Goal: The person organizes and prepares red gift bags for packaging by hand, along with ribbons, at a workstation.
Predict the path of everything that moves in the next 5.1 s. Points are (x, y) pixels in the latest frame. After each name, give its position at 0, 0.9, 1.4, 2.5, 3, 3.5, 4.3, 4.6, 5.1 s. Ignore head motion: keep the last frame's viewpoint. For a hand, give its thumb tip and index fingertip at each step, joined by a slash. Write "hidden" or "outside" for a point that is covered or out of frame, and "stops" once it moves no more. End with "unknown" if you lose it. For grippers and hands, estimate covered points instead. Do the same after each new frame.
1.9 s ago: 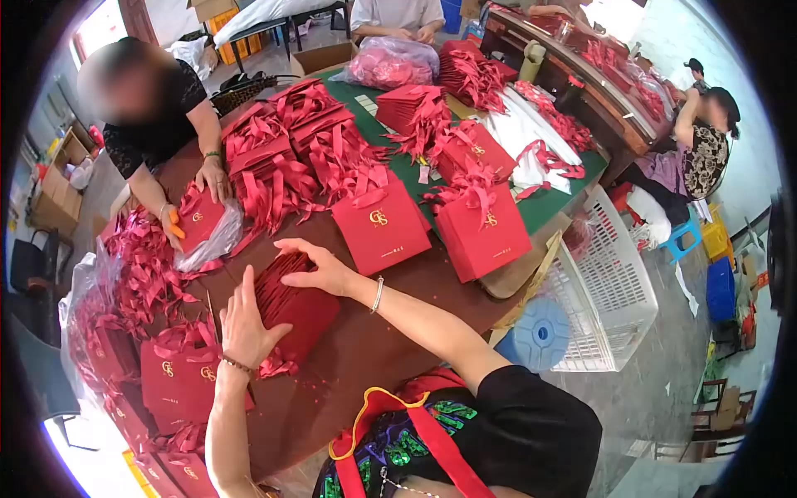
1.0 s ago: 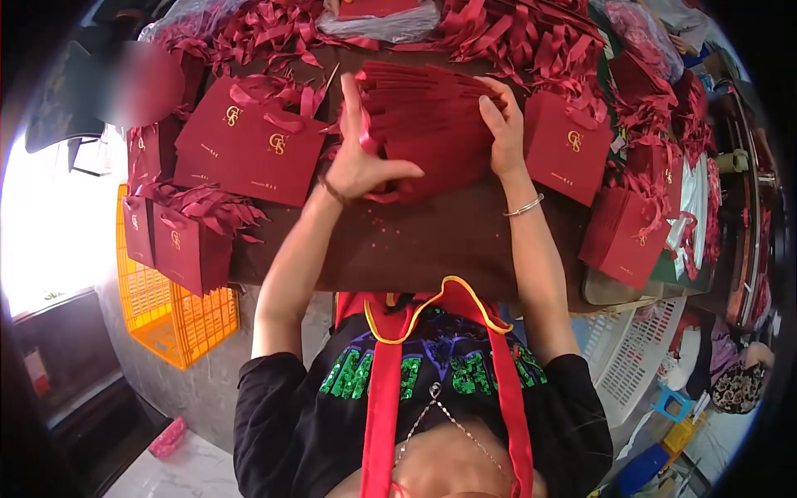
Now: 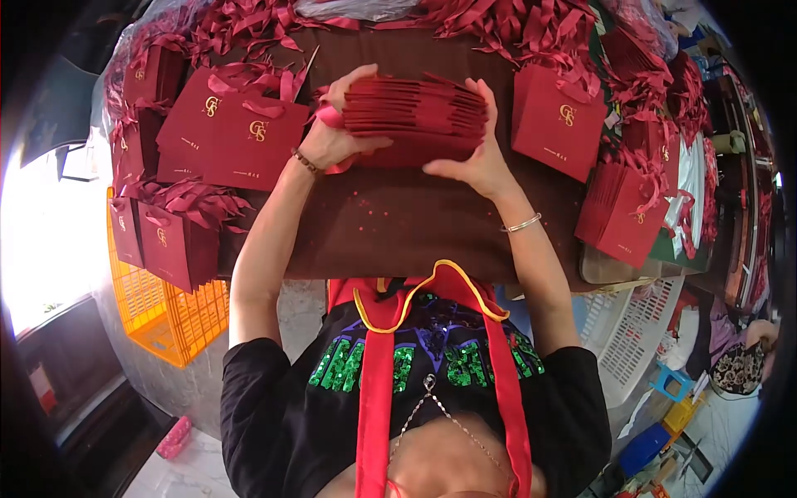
stack of red gift bags with ribbon handles: (413, 121) (419, 115) (393, 118) (393, 132) (395, 129) (399, 124) (400, 59) (399, 103) (401, 97)
left hand: (387, 141)/(369, 65) (399, 144)/(376, 74) (390, 139)/(374, 79) (379, 79)/(381, 40) (344, 95)/(365, 54) (389, 136)/(377, 86) (373, 190)/(347, 153) (353, 130)/(333, 95) (384, 146)/(381, 108)
right hand: (433, 155)/(478, 79) (482, 86)/(467, 76) (430, 137)/(427, 78) (425, 142)/(422, 91) (422, 146)/(422, 97) (425, 133)/(420, 99) (416, 66)/(415, 35) (418, 110)/(422, 84) (426, 130)/(448, 72)

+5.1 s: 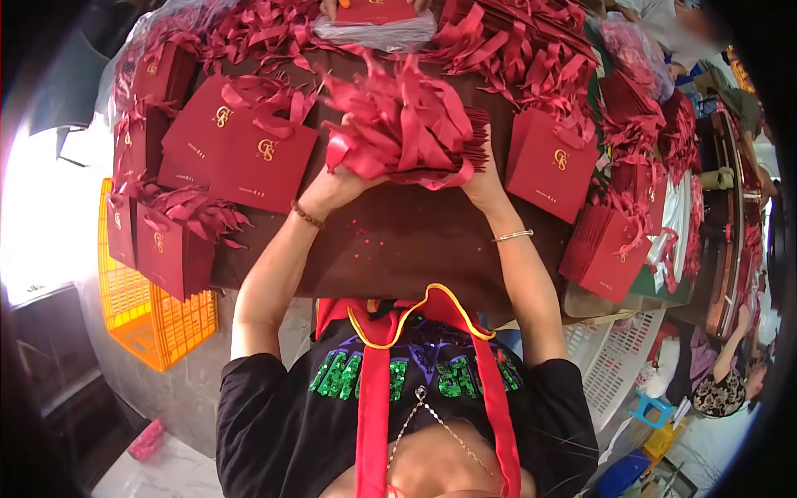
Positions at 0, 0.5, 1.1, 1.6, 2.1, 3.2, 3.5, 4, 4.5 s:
stack of red gift bags with ribbon handles: (408, 134) (406, 144) (407, 128) (409, 135) (411, 129) (418, 127) (413, 151) (452, 159) (443, 170)
left hand: (387, 179)/(388, 142) (346, 150)/(366, 143) (349, 148)/(364, 124) (360, 141)/(376, 126) (374, 150)/(372, 121) (396, 139)/(393, 112) (368, 94)/(384, 90) (378, 176)/(392, 144) (394, 160)/(408, 137)
right hand: (430, 169)/(456, 114) (448, 153)/(451, 105) (468, 109)/(465, 95) (482, 109)/(468, 100) (433, 162)/(466, 104) (438, 147)/(444, 120) (440, 157)/(417, 139) (469, 167)/(432, 156) (464, 171)/(424, 168)

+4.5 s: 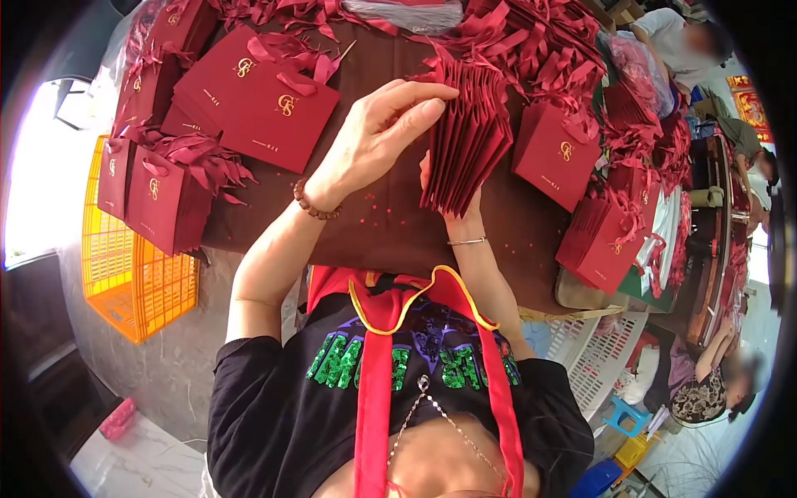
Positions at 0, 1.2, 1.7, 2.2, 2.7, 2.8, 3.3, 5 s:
stack of red gift bags with ribbon handles: (466, 137) (456, 140) (455, 140) (460, 125) (442, 145) (443, 143) (439, 136) (451, 131)
left hand: (437, 108)/(448, 93) (428, 129)/(440, 92) (436, 132)/(440, 104) (424, 134)/(403, 81) (398, 165)/(387, 100) (395, 168)/(385, 95) (386, 143)/(405, 108) (410, 140)/(425, 109)
right hand: (478, 148)/(439, 141) (472, 146)/(443, 121) (469, 146)/(442, 126) (484, 139)/(466, 117) (454, 194)/(466, 145) (456, 194)/(493, 129) (451, 184)/(519, 112) (532, 110)/(520, 87)

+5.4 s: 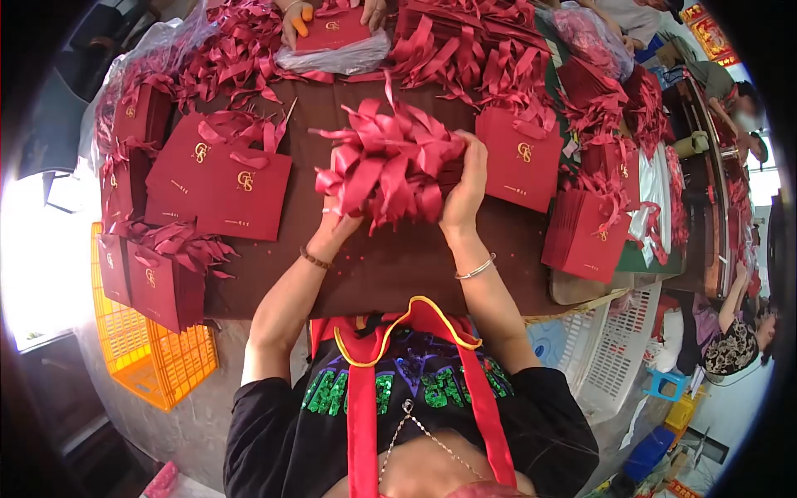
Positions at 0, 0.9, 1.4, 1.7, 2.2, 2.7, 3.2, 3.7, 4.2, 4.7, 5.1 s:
stack of red gift bags with ribbon handles: (394, 168) (400, 176) (404, 181) (393, 185) (380, 187) (381, 191) (365, 183) (366, 183) (376, 182) stops
left hand: (380, 183)/(370, 155) (398, 203)/(375, 145) (389, 199)/(376, 163) (401, 190)/(378, 172) (367, 179)/(376, 160) (376, 195)/(386, 151) (347, 213)/(321, 138) (350, 219)/(326, 136) (363, 204)/(328, 132) (338, 152)/(339, 141) (325, 139)/(336, 145)
right hand: (473, 147)/(460, 134) (459, 165)/(454, 123) (359, 208)/(348, 194) (384, 186)/(389, 181) (442, 187)/(436, 153) (385, 208)/(398, 140) (386, 206)/(423, 136) (382, 238)/(429, 133) (393, 206)/(416, 146) (393, 203)/(421, 150) (396, 206)/(420, 128)

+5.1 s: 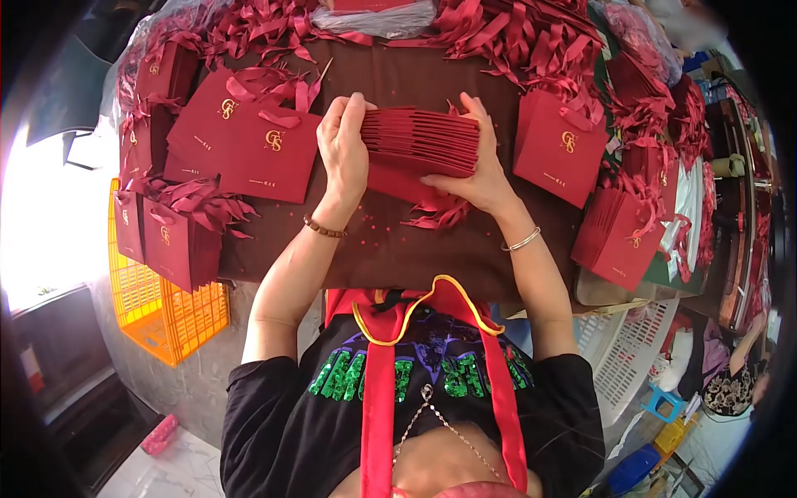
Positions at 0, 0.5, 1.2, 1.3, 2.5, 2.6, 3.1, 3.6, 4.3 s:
stack of red gift bags with ribbon handles: (417, 152) (414, 155) (424, 158) (427, 158) (429, 162) (429, 161) (437, 163) (438, 172) (423, 145)
left hand: (361, 101)/(372, 108) (356, 114)/(377, 112) (398, 170)/(410, 130) (398, 169)/(410, 131) (404, 171)/(412, 141) (404, 171)/(411, 142) (408, 179)/(436, 117) (414, 174)/(419, 148) (402, 153)/(404, 127)
right hand: (430, 179)/(465, 100) (425, 174)/(451, 119) (432, 175)/(449, 135) (442, 170)/(458, 122) (436, 176)/(453, 145) (436, 181)/(452, 138) (433, 178)/(458, 139) (437, 190)/(462, 130) (472, 132)/(467, 108)

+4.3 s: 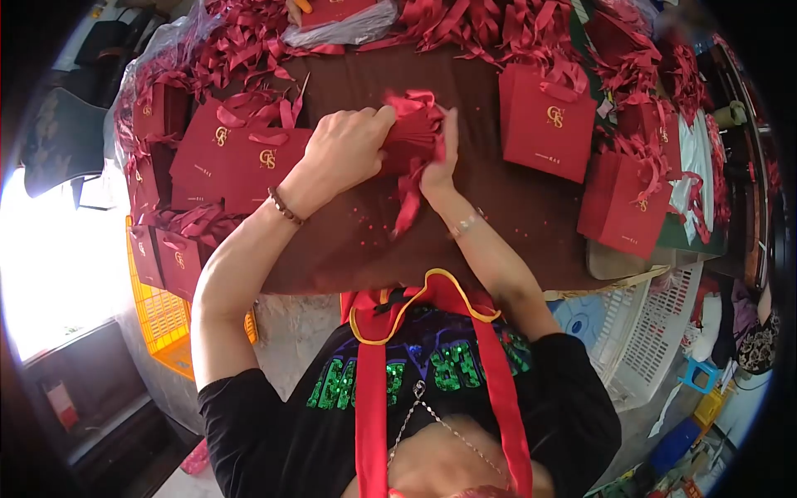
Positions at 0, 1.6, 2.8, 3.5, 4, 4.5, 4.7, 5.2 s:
stack of red gift bags with ribbon handles: (401, 139) (414, 163) (416, 150) (388, 163) (358, 157) (360, 159) stops
left hand: (380, 151)/(376, 126) (381, 197)/(354, 168) (362, 164)/(351, 136) (353, 172)/(368, 123) (349, 183)/(295, 111) (350, 185)/(318, 120) (355, 182)/(335, 131) (348, 171)/(330, 112)
right hand: (449, 119)/(442, 96) (463, 160)/(430, 137) (453, 211)/(447, 173) (397, 174)/(396, 134) (396, 171)/(394, 138) (382, 192)/(391, 105) (387, 186)/(393, 120) (387, 163)/(403, 125)

